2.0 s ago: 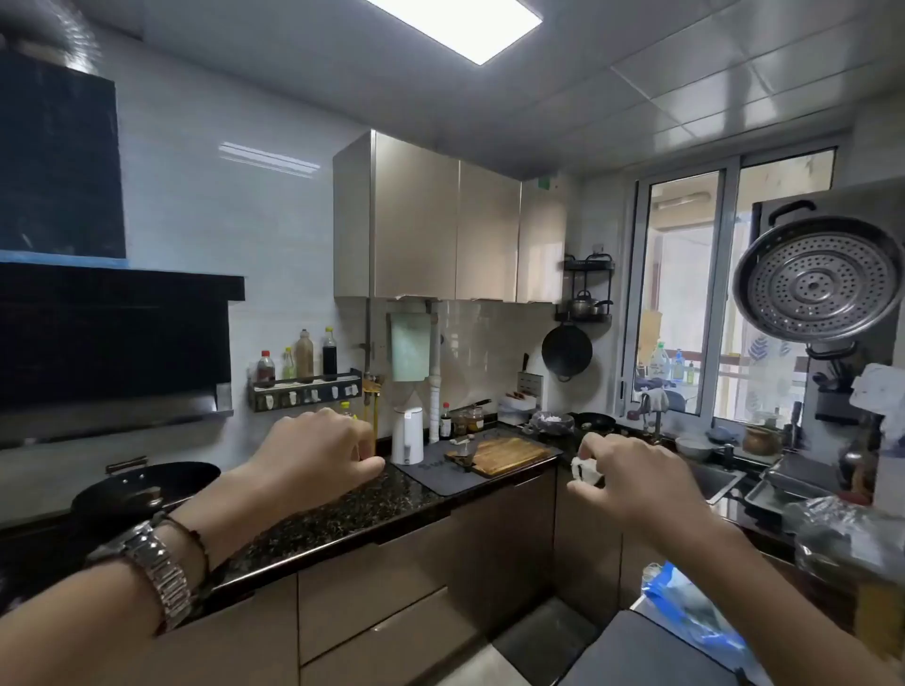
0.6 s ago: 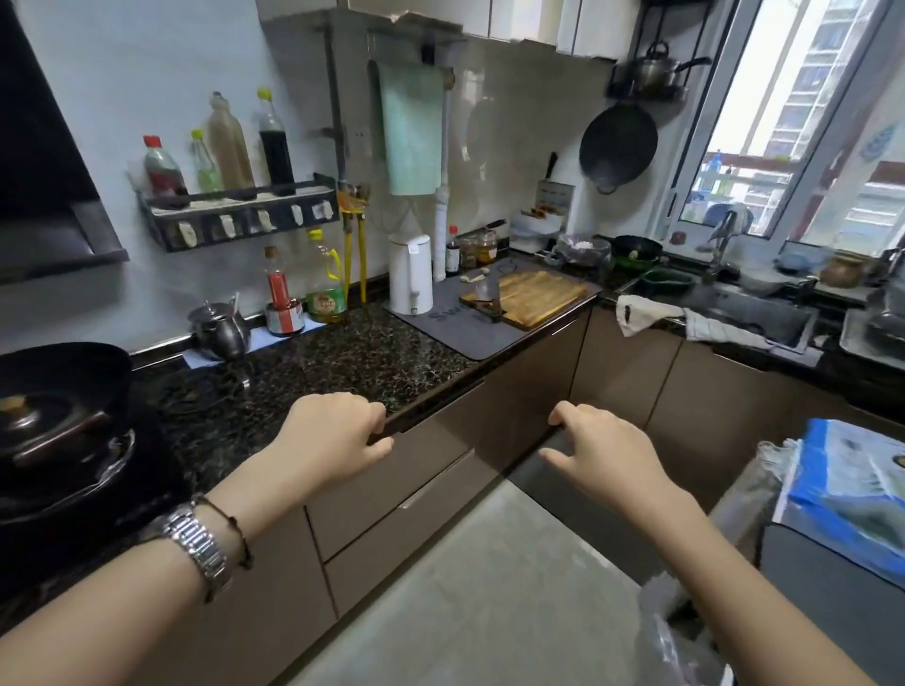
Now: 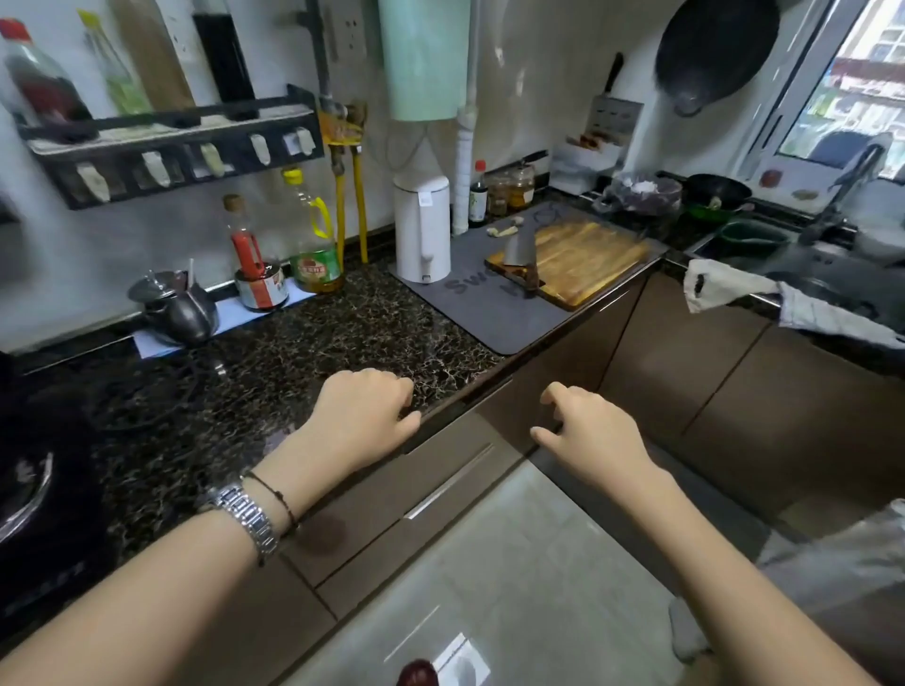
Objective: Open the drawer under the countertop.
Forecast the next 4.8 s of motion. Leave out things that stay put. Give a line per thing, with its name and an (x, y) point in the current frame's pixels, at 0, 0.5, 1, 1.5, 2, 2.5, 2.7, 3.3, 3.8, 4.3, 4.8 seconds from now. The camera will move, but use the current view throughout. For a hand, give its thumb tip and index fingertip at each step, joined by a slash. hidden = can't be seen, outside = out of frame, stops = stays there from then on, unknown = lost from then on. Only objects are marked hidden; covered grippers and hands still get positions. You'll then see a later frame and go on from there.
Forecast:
brown drawer with wire dish rack: (403, 488) (403, 488) (403, 488) (403, 488) (442, 455) (441, 458) (443, 459) (448, 457) (458, 465) (469, 471) (475, 478)
left hand: (425, 401)/(406, 391) (439, 365)/(423, 363) (471, 393)/(457, 386) (458, 432)/(443, 394) (433, 430)/(436, 395) (430, 430)/(436, 395) (439, 435)/(436, 396) (455, 446)/(436, 397) (469, 455)/(439, 394) (488, 471)/(467, 459) (491, 479)/(481, 471)
right hand: (532, 422)/(545, 400) (498, 390)/(508, 379) (497, 396)/(507, 388) (468, 397)/(483, 396) (463, 401)/(482, 393) (463, 400)/(483, 394) (464, 399)/(485, 395) (470, 406)/(491, 402) (482, 428)/(505, 418) (508, 446)/(522, 416) (539, 441)/(536, 430)

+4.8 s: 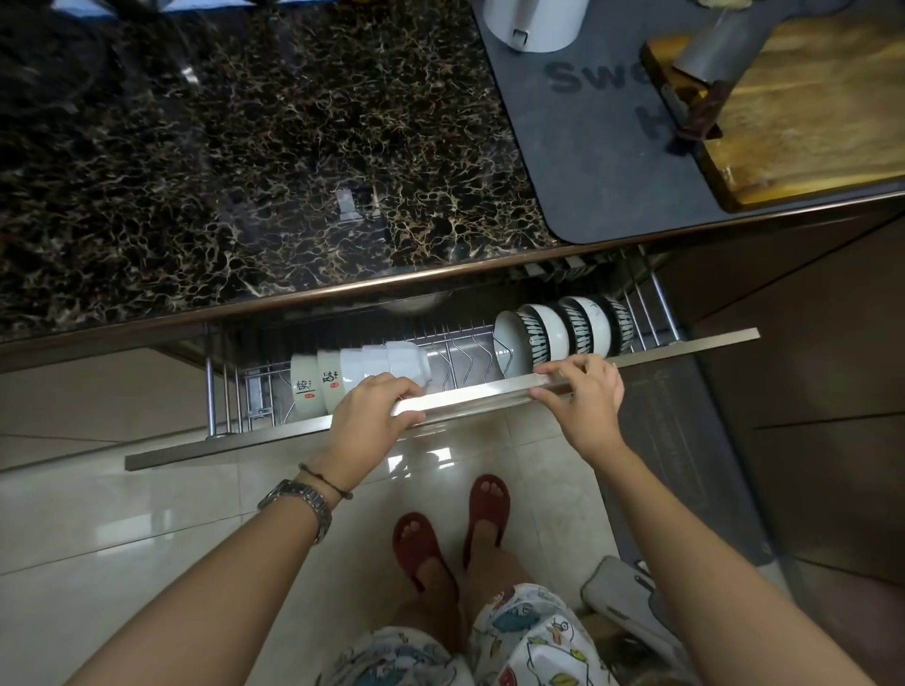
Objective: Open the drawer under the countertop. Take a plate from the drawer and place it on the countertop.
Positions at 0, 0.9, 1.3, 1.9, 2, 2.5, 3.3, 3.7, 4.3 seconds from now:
brown drawer with wire dish rack: (450, 371) (457, 418) stops
blue and white striped plate: hidden (523, 311) (523, 311) (523, 311) (523, 311) (523, 311) (530, 310) (532, 317) (527, 359)
left hand: (424, 410)/(421, 391) (452, 530)/(450, 507) (457, 552)/(455, 528) (514, 405)/(512, 407) (529, 381)/(529, 383) (557, 334)/(534, 329) (538, 332)/(536, 325) (541, 339)/(534, 330) (568, 377)/(562, 366)
right hand: (528, 390)/(536, 372) (561, 490)/(570, 470) (568, 509)/(576, 491) (605, 389)/(607, 363) (612, 363)/(609, 333) (613, 330)/(599, 297) (574, 320)/(559, 290) (560, 315)/(551, 286) (547, 344)/(538, 321)

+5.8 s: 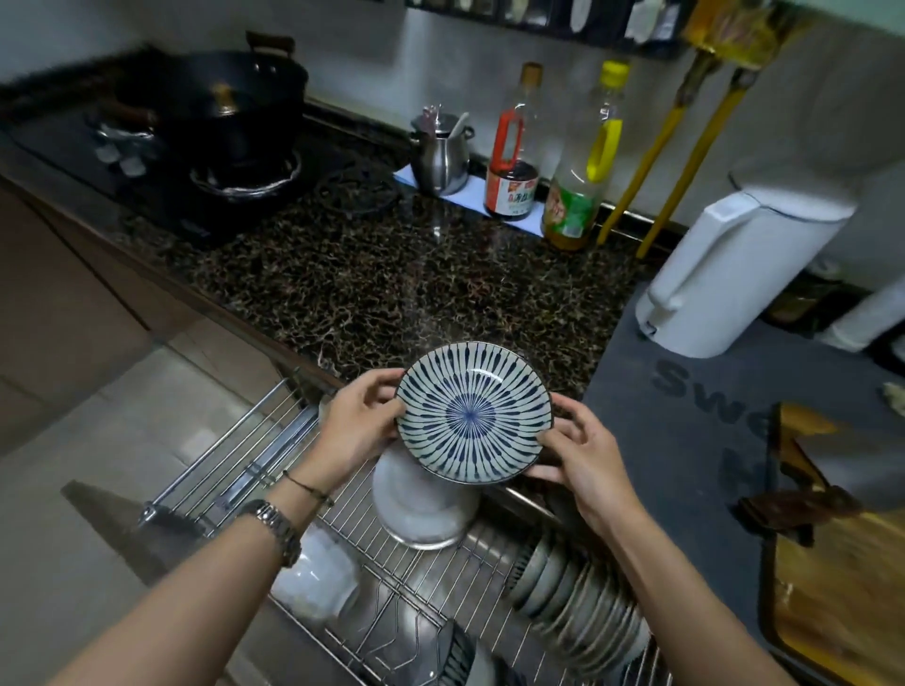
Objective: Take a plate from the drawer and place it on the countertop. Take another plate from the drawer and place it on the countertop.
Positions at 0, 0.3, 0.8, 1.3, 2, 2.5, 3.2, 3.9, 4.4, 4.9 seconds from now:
blue and white striped plate: (472, 412) (473, 384) (479, 377) stops
blue and white striped plate: (529, 569) (529, 569) (529, 569) (529, 569) (529, 569) (529, 569) (531, 563) (492, 569) (474, 590) (477, 601)
left hand: (404, 410)/(409, 378) (414, 376)/(420, 350) (422, 365)/(428, 340) (419, 355)/(416, 335) (500, 597)/(491, 583) (512, 587)/(510, 561) (526, 585)/(526, 561) (495, 609)/(504, 588) (487, 642)/(501, 612) (435, 581)/(434, 559)
right hand: (534, 425)/(542, 394) (527, 396)/(535, 372) (527, 393)/(540, 368) (537, 397)/(550, 390) (582, 646)/(577, 602) (571, 634)/(569, 593) (554, 618)/(554, 584) (518, 579)/(527, 545) (502, 592)/(511, 561) (527, 611)/(530, 577)

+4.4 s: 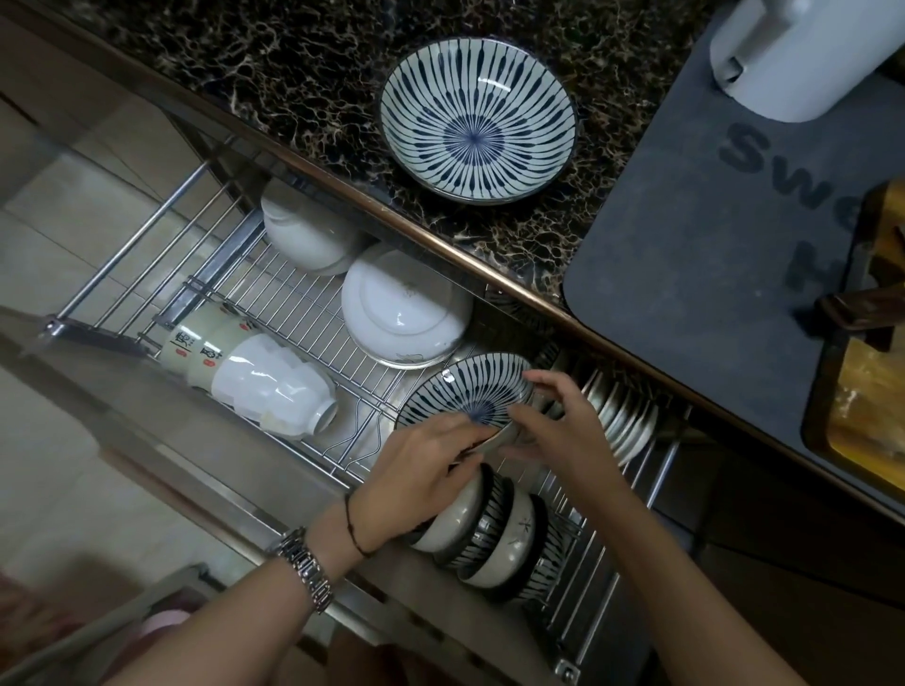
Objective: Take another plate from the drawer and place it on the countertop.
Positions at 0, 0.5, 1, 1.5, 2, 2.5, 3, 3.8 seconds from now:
blue and white striped plate: (467, 402) (470, 413) (450, 423) (547, 253) outside outside outside outside
left hand: (479, 454)/(497, 425) (419, 396)/(416, 373) (360, 421)/(375, 384) (362, 221)/(396, 131) outside outside outside outside
right hand: (500, 404)/(511, 373) (527, 423)/(533, 390) (532, 442)/(533, 390) (751, 287)/(760, 186) outside outside outside outside

